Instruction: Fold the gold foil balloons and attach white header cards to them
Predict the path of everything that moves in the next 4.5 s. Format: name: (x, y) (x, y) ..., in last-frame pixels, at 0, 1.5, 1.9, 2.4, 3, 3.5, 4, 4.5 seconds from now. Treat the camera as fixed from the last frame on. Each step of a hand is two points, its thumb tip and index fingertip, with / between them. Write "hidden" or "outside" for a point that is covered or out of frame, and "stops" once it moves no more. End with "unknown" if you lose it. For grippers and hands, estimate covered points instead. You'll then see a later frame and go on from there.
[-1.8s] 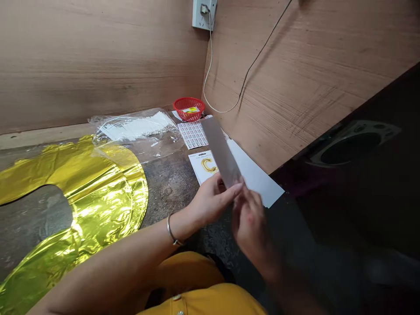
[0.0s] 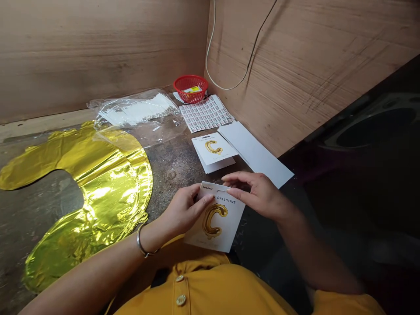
white header card with gold C print: (215, 217) (211, 151) stops
white header card with gold C print: (255, 153) (255, 153) (255, 153) (255, 153) (246, 146) (253, 151) (283, 123) (217, 184)
left hand: (215, 197)/(212, 201) (195, 154)/(195, 156) (212, 164)/(213, 153) (212, 164)/(212, 153) (212, 164)/(211, 153) (212, 164)/(210, 153) (223, 157)/(218, 146) (208, 173)/(208, 171)
right hand: (227, 189)/(222, 186) (218, 141)/(217, 141) (225, 144)/(226, 133) (251, 164)/(256, 152) (251, 160)/(251, 157) (269, 170)/(278, 171) (300, 161)/(302, 166) (233, 169)/(232, 171)

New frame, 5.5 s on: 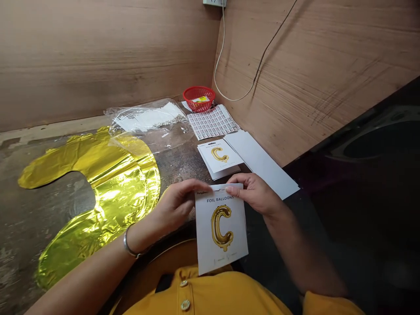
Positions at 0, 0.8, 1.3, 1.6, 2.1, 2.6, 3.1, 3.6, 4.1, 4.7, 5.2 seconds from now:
white header card with gold C print: (221, 227) (217, 225) (223, 230) (216, 219) (222, 148) (219, 155) stops
white header card with gold C print: (261, 163) (261, 163) (261, 163) (261, 163) (261, 163) (261, 163) (261, 163) (261, 156) (222, 168) (214, 189) (222, 229)
left hand: (201, 193)/(208, 190) (215, 204)/(210, 209) (220, 212)/(219, 216) (214, 204)/(214, 205) (202, 143)/(203, 130) (215, 172)/(216, 159) (216, 169)/(218, 158) (216, 169)/(218, 157) (220, 179)/(220, 177) (205, 183)/(207, 179) (199, 195)/(205, 199)
right hand: (226, 188)/(226, 189) (228, 197)/(221, 191) (229, 205)/(228, 208) (242, 217)/(246, 220) (229, 141)/(226, 140) (235, 167)/(238, 170) (266, 180)/(268, 168) (280, 170)/(272, 163) (234, 199)/(238, 173) (229, 184)/(223, 182) (226, 184)/(223, 182)

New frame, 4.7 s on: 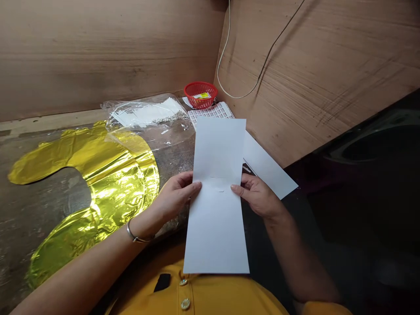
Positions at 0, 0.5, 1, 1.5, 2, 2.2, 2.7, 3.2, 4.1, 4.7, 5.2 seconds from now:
white header card with gold C print: (218, 192) (227, 237) (215, 223) (211, 230) (204, 218) (208, 198) (214, 156) (218, 154) stops
white header card with gold C print: (266, 166) (266, 166) (266, 166) (266, 166) (266, 166) (266, 166) (266, 166) (266, 166) (216, 143) (215, 196) (222, 243)
left hand: (206, 183)/(208, 179) (200, 196)/(206, 200) (208, 195)/(205, 199) (211, 212)/(208, 212) (204, 203)/(207, 199) (207, 180)/(207, 176) (215, 171)/(216, 160) (215, 172)/(216, 159) (236, 174)/(235, 167) (205, 190)/(206, 191) (198, 200)/(198, 204)
right hand: (231, 185)/(225, 182) (228, 185)/(225, 183) (228, 188)/(228, 193) (224, 201)/(224, 203) (236, 208)/(238, 211) (233, 188)/(229, 183) (222, 151)/(222, 148) (256, 175)/(262, 161) (236, 198)/(239, 170) (230, 183)/(224, 186) (235, 185)/(226, 182)

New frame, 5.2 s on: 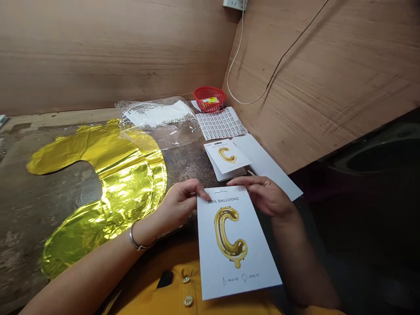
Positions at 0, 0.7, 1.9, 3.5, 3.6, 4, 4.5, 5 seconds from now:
white header card with gold C print: (232, 238) (219, 227) (219, 216) hidden hidden hidden (227, 155) (227, 155)
white header card with gold C print: (266, 164) (266, 164) (266, 164) hidden hidden hidden hidden (227, 192)
left hand: (206, 198)/(206, 202) (209, 191)/(206, 199) (215, 203)/(216, 203) unknown
right hand: (242, 187)/(233, 183) (228, 194)/(233, 201) (242, 220)/(243, 223) unknown

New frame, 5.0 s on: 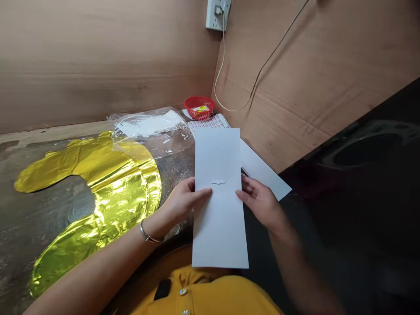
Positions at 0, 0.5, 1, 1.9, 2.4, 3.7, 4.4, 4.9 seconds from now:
white header card with gold C print: (219, 195) (213, 200) (219, 236) (209, 232) (215, 230) (219, 162) stops
white header card with gold C print: (262, 171) (262, 171) (262, 171) (262, 171) (262, 171) (262, 171) (250, 164) (251, 163)
left hand: (214, 189)/(212, 186) (202, 194)/(203, 190) (196, 204)/(197, 207) (207, 207)/(201, 217) (211, 212)/(205, 221) (215, 177)/(216, 165) (216, 177)/(216, 166) (216, 176)/(217, 170)
right hand: (234, 191)/(234, 178) (225, 191)/(219, 186) (225, 189)/(220, 189) (221, 203)/(215, 202) (222, 205)/(223, 212) (233, 157)/(236, 148) (263, 166)/(259, 163) (252, 172)/(253, 169)

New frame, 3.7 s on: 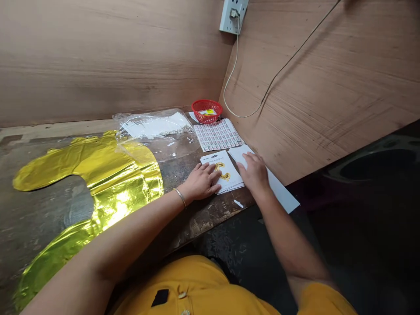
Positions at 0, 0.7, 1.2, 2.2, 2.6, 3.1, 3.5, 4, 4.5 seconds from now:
white header card with gold C print: (268, 179) (259, 176) (260, 175) (241, 217) (233, 227) (224, 270) (234, 262) (224, 249) (228, 253)
left hand: (220, 186)/(220, 173) (220, 186)/(220, 174) (220, 185)/(221, 178) (233, 201)/(228, 199) (218, 208)/(216, 209) (210, 211)/(208, 213) (213, 207)/(214, 207) (217, 225)/(215, 224) (220, 232)/(211, 238)
right hand: (239, 165)/(243, 155) (271, 177)/(266, 173) (257, 182)/(259, 179) (250, 213)/(258, 190) (241, 206)/(234, 200) (250, 220)/(244, 219) (235, 210)/(236, 216) (238, 212)/(233, 212) (240, 221)/(234, 223)

